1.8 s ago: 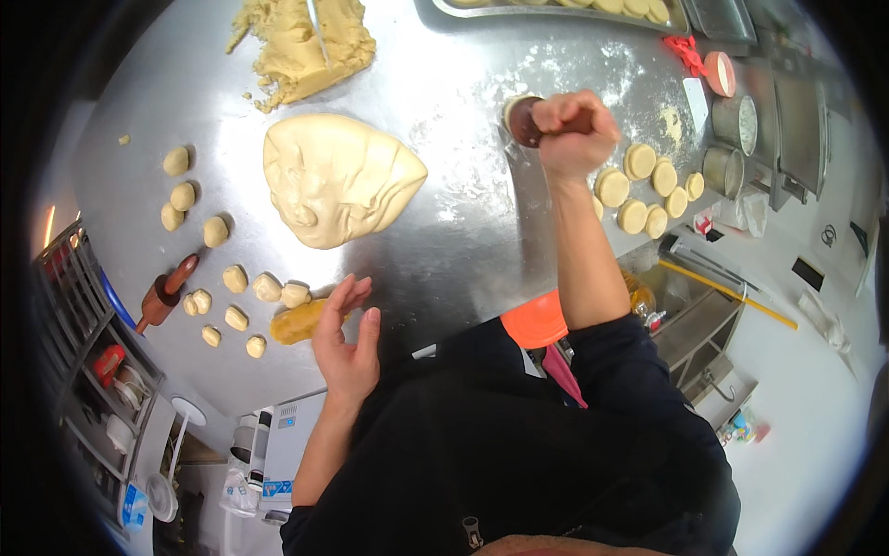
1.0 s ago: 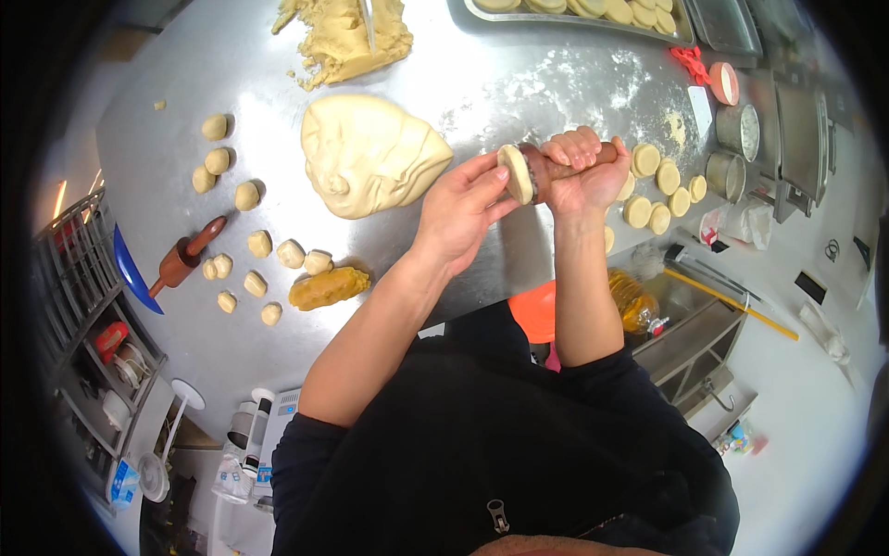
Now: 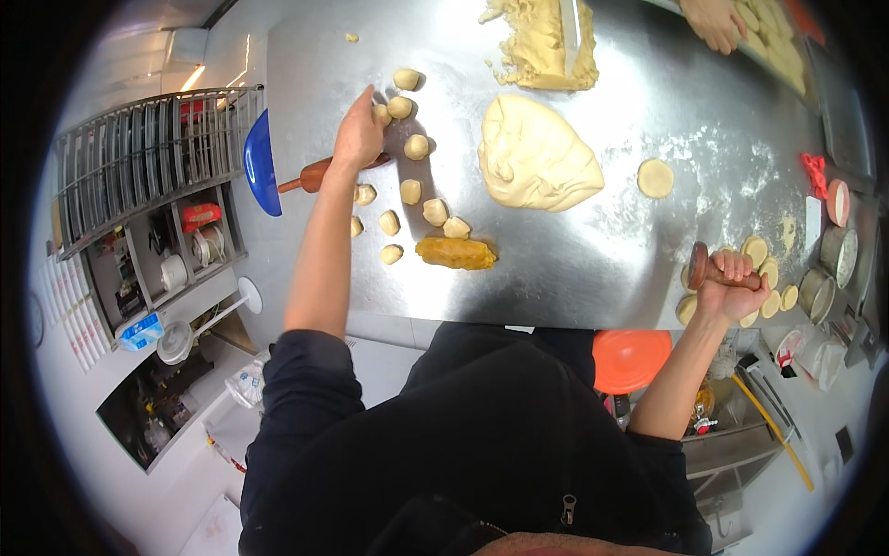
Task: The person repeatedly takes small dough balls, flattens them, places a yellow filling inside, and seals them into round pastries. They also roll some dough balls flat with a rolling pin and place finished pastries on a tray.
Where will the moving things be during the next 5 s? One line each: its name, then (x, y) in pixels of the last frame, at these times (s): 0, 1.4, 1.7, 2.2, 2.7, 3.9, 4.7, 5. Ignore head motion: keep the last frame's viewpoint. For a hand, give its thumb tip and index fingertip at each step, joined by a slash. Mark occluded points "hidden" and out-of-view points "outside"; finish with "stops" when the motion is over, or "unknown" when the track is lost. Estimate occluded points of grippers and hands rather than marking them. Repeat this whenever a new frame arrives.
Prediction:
wooden dough press: (714, 271) (747, 330) (751, 332) (748, 339) (753, 314) (761, 321) (733, 219) (761, 243)
round filled dough ball: (381, 115) (763, 222) (773, 227) (778, 222) (725, 190) (757, 206) (749, 217) (745, 223)
left hand: (380, 113)/(374, 89) (766, 245)/(771, 207) (787, 234)/(778, 224) (778, 237)/(788, 217) (742, 191)/(738, 191) (761, 217)/(774, 211) (646, 255)/(658, 220) (619, 259)/(623, 222)
right hand: (766, 274)/(747, 278) (780, 343)/(767, 341) (779, 346)/(767, 344) (775, 352)/(762, 353) (784, 326)/(771, 326) (789, 340)/(773, 338) (757, 226)/(732, 225) (805, 277)/(782, 265)

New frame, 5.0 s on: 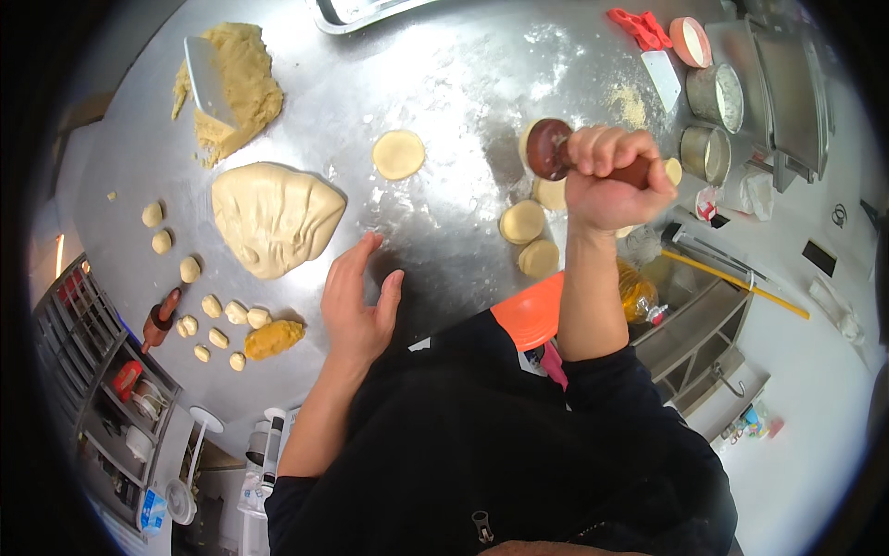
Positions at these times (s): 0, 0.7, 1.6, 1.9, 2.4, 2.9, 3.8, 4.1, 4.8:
wooden dough press: (572, 153) (548, 176) (541, 210) (534, 219) (571, 240) (620, 265) (611, 189) (499, 143) (510, 150)
round filled dough ball: (526, 145) (506, 184) (399, 150) stops
round filled dough ball: (163, 240) (163, 240) (163, 240) (174, 225) (219, 215) (628, 94) (482, 145) stops
left hand: (396, 273)/(371, 236) (421, 254)/(421, 219) (325, 217)/(276, 174) (168, 229)/(156, 228) (222, 230)/(216, 187) (635, 105)/(637, 82) (485, 170)/(483, 123) (419, 235)/(399, 192) (375, 291)/(350, 255)
right hand: (665, 164)/(620, 164) (618, 147)/(602, 167) (611, 184)/(596, 199) (609, 188)/(588, 206) (644, 218)/(621, 232) (674, 255)/(654, 266) (674, 196)/(635, 197) (520, 139)/(491, 150) (573, 132)/(541, 143)

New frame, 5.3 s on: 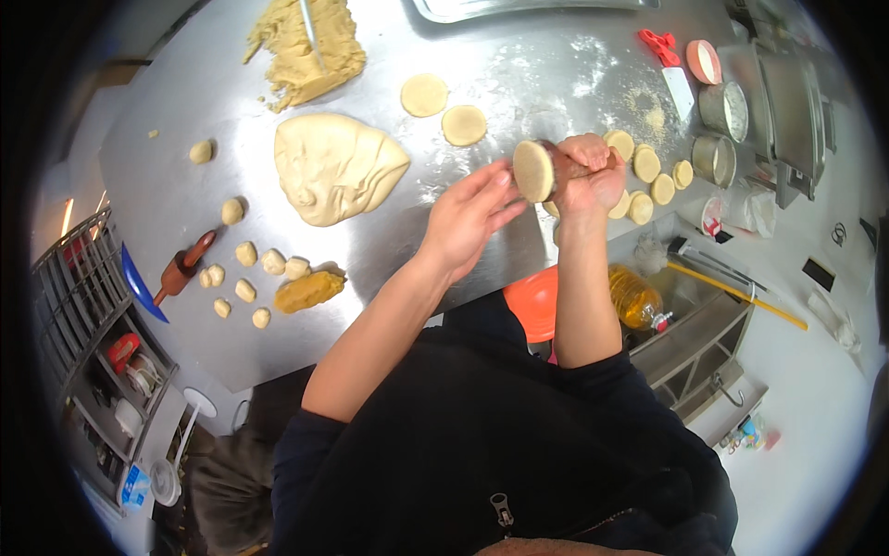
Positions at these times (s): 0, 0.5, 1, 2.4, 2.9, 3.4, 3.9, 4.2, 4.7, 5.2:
wooden dough press: (567, 165) (587, 182) (556, 206) (641, 232) (649, 229) (630, 174) (554, 124) (596, 135) (549, 170) (586, 170)
round filled dough ball: (532, 171) (482, 143) (437, 114) stops
round filled dough ball: (232, 211) (232, 211) (235, 207) (646, 108) (666, 116) (549, 122) (527, 118) (556, 119) (511, 172) (525, 153)
left hand: (500, 174)/(514, 164) (476, 148)/(468, 136) (233, 182)/(221, 167) (636, 116)/(639, 95) (655, 117)/(662, 106) (540, 134)/(545, 108) (455, 195)/(438, 140) (425, 228)/(405, 182) (504, 162)/(511, 143) (513, 169)/(517, 143)
right hand: (615, 149)/(607, 164) (654, 166)/(637, 173) (625, 180)/(605, 193) (674, 231)/(659, 235) (679, 233)/(665, 236) (670, 181)/(649, 180) (587, 120)/(553, 127) (656, 149)/(623, 148) (603, 150)/(594, 158) (647, 167)/(628, 167)

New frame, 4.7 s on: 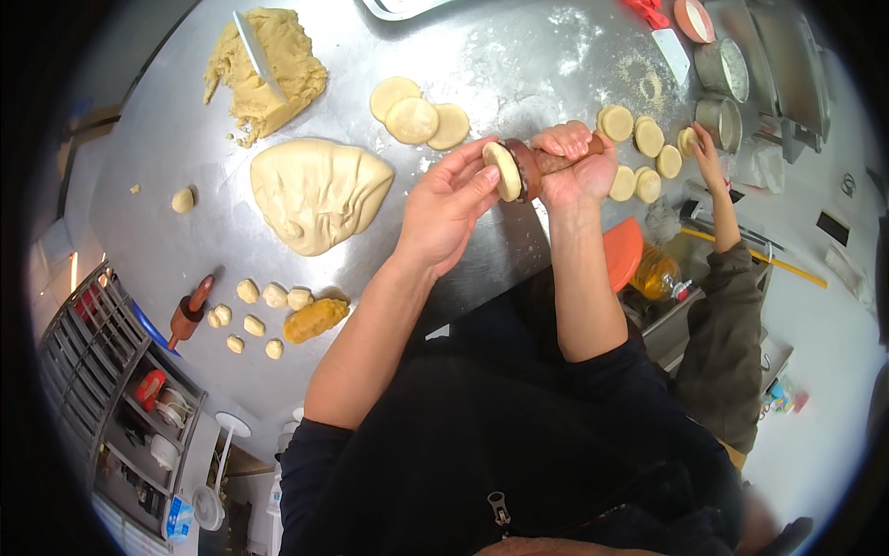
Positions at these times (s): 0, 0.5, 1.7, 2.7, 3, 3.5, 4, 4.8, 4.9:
wooden dough press: (542, 163) (583, 157) (469, 238) (454, 246) stops
round filled dough ball: (501, 171) (514, 147) (497, 160) stops
small pale dough piece: (274, 349) (274, 349) (274, 349) (274, 349) (274, 349) (282, 328) (245, 453) (207, 415) (205, 409)
yellow filling log: (315, 320) (315, 320) (315, 320) (315, 320) (315, 320) (315, 320) (315, 320) (336, 291) (337, 293)
left hand: (490, 164)/(496, 139) (504, 165)/(504, 136) (191, 230)/(168, 212) (301, 378)/(292, 361) (303, 443)/(297, 432) (285, 470)/(280, 459) (236, 450)/(249, 437) (207, 412)/(213, 403) (205, 405)/(212, 398)
right hand: (599, 131)/(590, 142) (649, 143)/(629, 147) (519, 211)/(492, 210) (460, 337)/(457, 322) (337, 368)/(326, 352) (286, 325)/(283, 318) (249, 449)/(244, 445) (313, 287)/(337, 289) (317, 289)/(341, 296)

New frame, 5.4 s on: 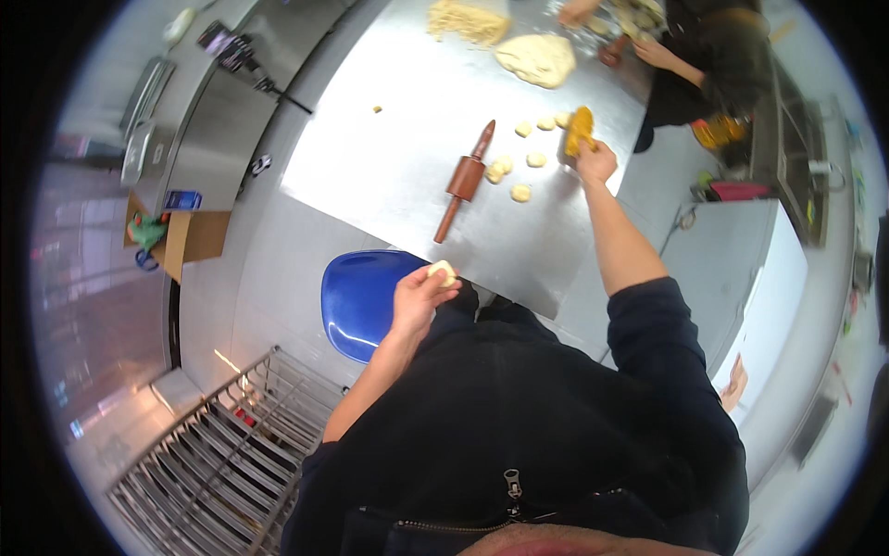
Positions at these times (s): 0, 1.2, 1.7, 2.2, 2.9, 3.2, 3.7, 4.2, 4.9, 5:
small pale dough piece: (440, 274) (464, 208) (449, 169) (437, 203) (438, 203) (423, 195) (409, 199) (408, 200) (404, 189) (403, 188)
yellow filling log: (579, 132) (578, 159) stops
wooden rolling pin: (465, 178) (469, 174) (452, 137) stops
lump of yellow filling: hidden (586, 200) (558, 198) (468, 219) (441, 202) (426, 194) (411, 198) (410, 197) (407, 187) (406, 188)
small bit of yellow filling: hidden hidden hidden hidden hidden hidden hidden (414, 199) (444, 190) (431, 192)
left hand: (442, 269)/(450, 267) (466, 206)/(470, 204) (450, 168)/(458, 165) (437, 196)/(449, 200) (437, 200)/(450, 192) (417, 188)/(432, 186) (405, 192)/(420, 189) (399, 190)/(418, 187) (399, 183)/(416, 177) (398, 184)/(415, 176)
right hand: (581, 141)/(586, 143) (577, 194)/(583, 190) (562, 200)/(561, 189) (457, 222)/(471, 205) (459, 211)/(473, 204) (568, 183)/(599, 190) (587, 187)/(599, 188) (415, 203)/(422, 195) (439, 201)/(444, 189) (433, 196)/(439, 185)

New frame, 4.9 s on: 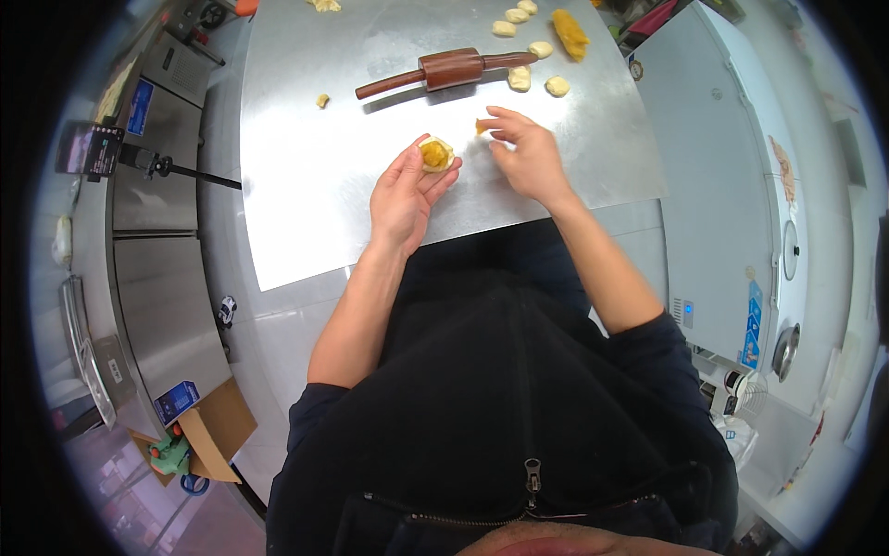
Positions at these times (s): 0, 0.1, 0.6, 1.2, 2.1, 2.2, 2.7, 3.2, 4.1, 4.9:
small pale dough piece: (435, 154) (433, 155) (431, 152) (431, 119) (473, 122) (475, 134) hidden hidden (436, 148) (450, 147)
lump of yellow filling: (433, 153) (433, 155) (431, 153) (432, 117) (474, 121) (476, 133) hidden hidden hidden hidden
left hand: (423, 151)/(434, 138) (423, 152)/(432, 136) (427, 154)/(429, 134) (420, 127)/(441, 120) (476, 121)/(492, 120) (472, 118)/(493, 122) (461, 120)/(486, 116) (469, 138)/(486, 122) (426, 148)/(437, 124) (438, 146)/(443, 122)
right hand: (487, 142)/(480, 128) (479, 137)/(473, 123) (432, 142)/(431, 139) (434, 139)/(446, 100) (452, 149)/(457, 77) (454, 149)/(455, 80) (471, 129)/(457, 91) (484, 118)/(464, 83) (426, 138)/(397, 127) (446, 129)/(417, 125)

